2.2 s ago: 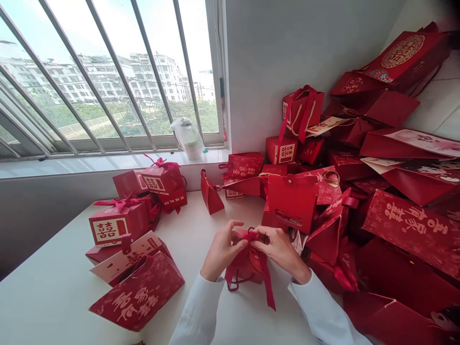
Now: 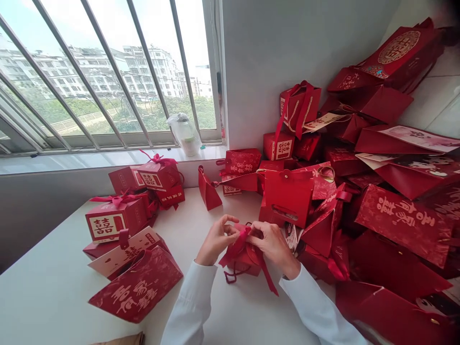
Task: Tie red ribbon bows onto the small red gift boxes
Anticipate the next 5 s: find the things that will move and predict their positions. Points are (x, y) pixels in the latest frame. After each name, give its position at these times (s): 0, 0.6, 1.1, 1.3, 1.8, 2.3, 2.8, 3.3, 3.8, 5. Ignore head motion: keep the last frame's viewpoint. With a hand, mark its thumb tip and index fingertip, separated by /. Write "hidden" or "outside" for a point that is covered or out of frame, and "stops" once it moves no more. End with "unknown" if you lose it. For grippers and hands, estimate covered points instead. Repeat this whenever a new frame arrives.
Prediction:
left hand: (245, 232)/(238, 224) (244, 233)/(235, 220) (231, 234)/(227, 226) (230, 234)/(229, 229) (252, 232)/(253, 235) (243, 237)/(242, 237) (246, 240)/(251, 241) (240, 230)/(239, 234) (241, 230)/(241, 228) (230, 257)/(224, 268)
right hand: (248, 234)/(250, 240) (255, 236)/(251, 241) (260, 235)/(256, 240) (260, 235)/(256, 240) (255, 228)/(255, 233) (256, 227)/(255, 221) (255, 229)/(254, 219) (253, 233)/(253, 220) (253, 234)/(254, 218) (255, 233)/(255, 216)

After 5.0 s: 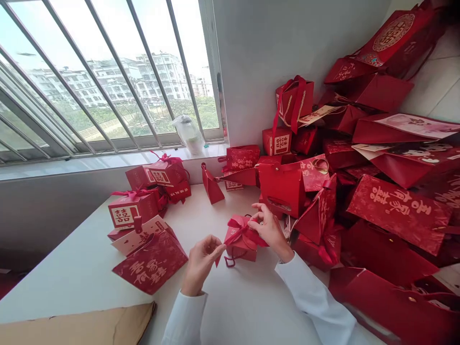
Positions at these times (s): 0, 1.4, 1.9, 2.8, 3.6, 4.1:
left hand: (226, 242)/(221, 251) (244, 228)/(245, 226) (238, 213)/(237, 223) (233, 219)/(236, 227) (249, 221)/(241, 226) (241, 220)/(241, 226)

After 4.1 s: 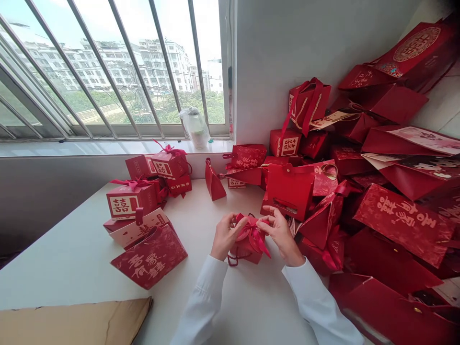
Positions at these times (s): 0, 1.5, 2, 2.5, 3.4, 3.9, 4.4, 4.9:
left hand: (246, 218)/(245, 224) (253, 226)/(253, 228) (253, 229)/(253, 230) (254, 230)/(253, 231) (247, 215)/(244, 228) (249, 213)/(241, 226) (244, 226)/(244, 220) (244, 221)/(246, 225)
right hand: (257, 221)/(264, 209) (257, 223)/(261, 208) (257, 218)/(259, 203) (258, 215)/(259, 207) (263, 243)/(266, 230) (263, 247)/(265, 232) (256, 223)/(256, 214) (254, 227)/(250, 219)

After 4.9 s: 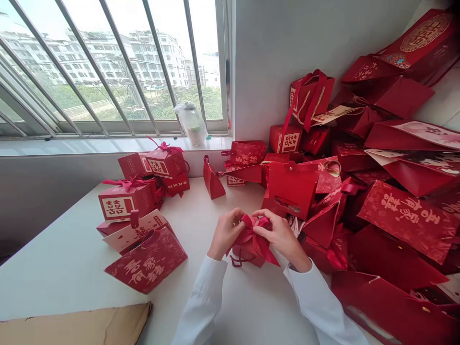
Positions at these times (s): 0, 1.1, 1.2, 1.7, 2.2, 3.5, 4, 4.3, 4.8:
left hand: (246, 221)/(248, 224) (239, 220)/(245, 218) (242, 219)/(242, 215) (246, 228)/(242, 228) (240, 236)/(239, 242) (246, 232)/(249, 239) (250, 231)/(249, 235) (249, 231)/(252, 234) (248, 232)/(253, 235)
right hand: (256, 227)/(252, 218) (261, 228)/(259, 216) (261, 228)/(260, 216) (265, 229)/(262, 214) (266, 228)/(263, 213) (261, 226)/(259, 216) (265, 231)/(261, 225) (261, 230)/(259, 232) (267, 229)/(258, 235)

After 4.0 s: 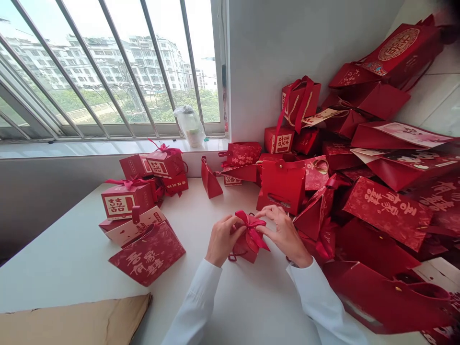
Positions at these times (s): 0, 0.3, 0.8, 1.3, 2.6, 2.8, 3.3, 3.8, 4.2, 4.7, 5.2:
left hand: (244, 226)/(243, 229) (243, 226)/(245, 228) (242, 226)/(247, 230) (237, 226)/(244, 227) (251, 229)/(250, 223) (252, 229)/(248, 224) (237, 211)/(237, 215) (235, 215)/(235, 209) (248, 221)/(242, 211) (246, 218)/(244, 210) (249, 228)/(248, 228)
right hand: (258, 225)/(253, 219) (255, 224)/(253, 226) (260, 223)/(251, 229) (269, 223)/(262, 227) (259, 223)/(256, 226) (257, 221)/(255, 224) (253, 222)/(253, 215) (255, 226)/(254, 210) (253, 222)/(252, 212) (253, 222)/(255, 208) (254, 219)/(253, 207)

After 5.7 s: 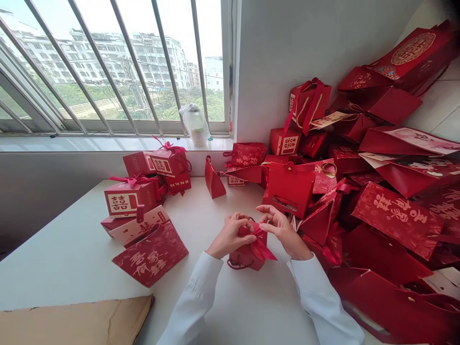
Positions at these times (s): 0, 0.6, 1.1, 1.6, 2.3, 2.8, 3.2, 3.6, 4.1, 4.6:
left hand: (256, 236)/(255, 236) (256, 241)/(254, 248) (256, 234)/(254, 241) (243, 226)/(239, 231) (240, 219)/(240, 217) (244, 220)/(243, 218) (244, 219)/(242, 217) (242, 217)/(237, 215) (243, 244)/(236, 254) (242, 246)/(235, 262)
right hand: (260, 224)/(257, 210) (257, 224)/(253, 211) (258, 219)/(255, 208) (270, 215)/(270, 215) (261, 235)/(252, 234) (260, 237)/(250, 238) (262, 238)/(247, 236) (266, 241)/(247, 234) (261, 219)/(260, 209) (261, 224)/(257, 211)

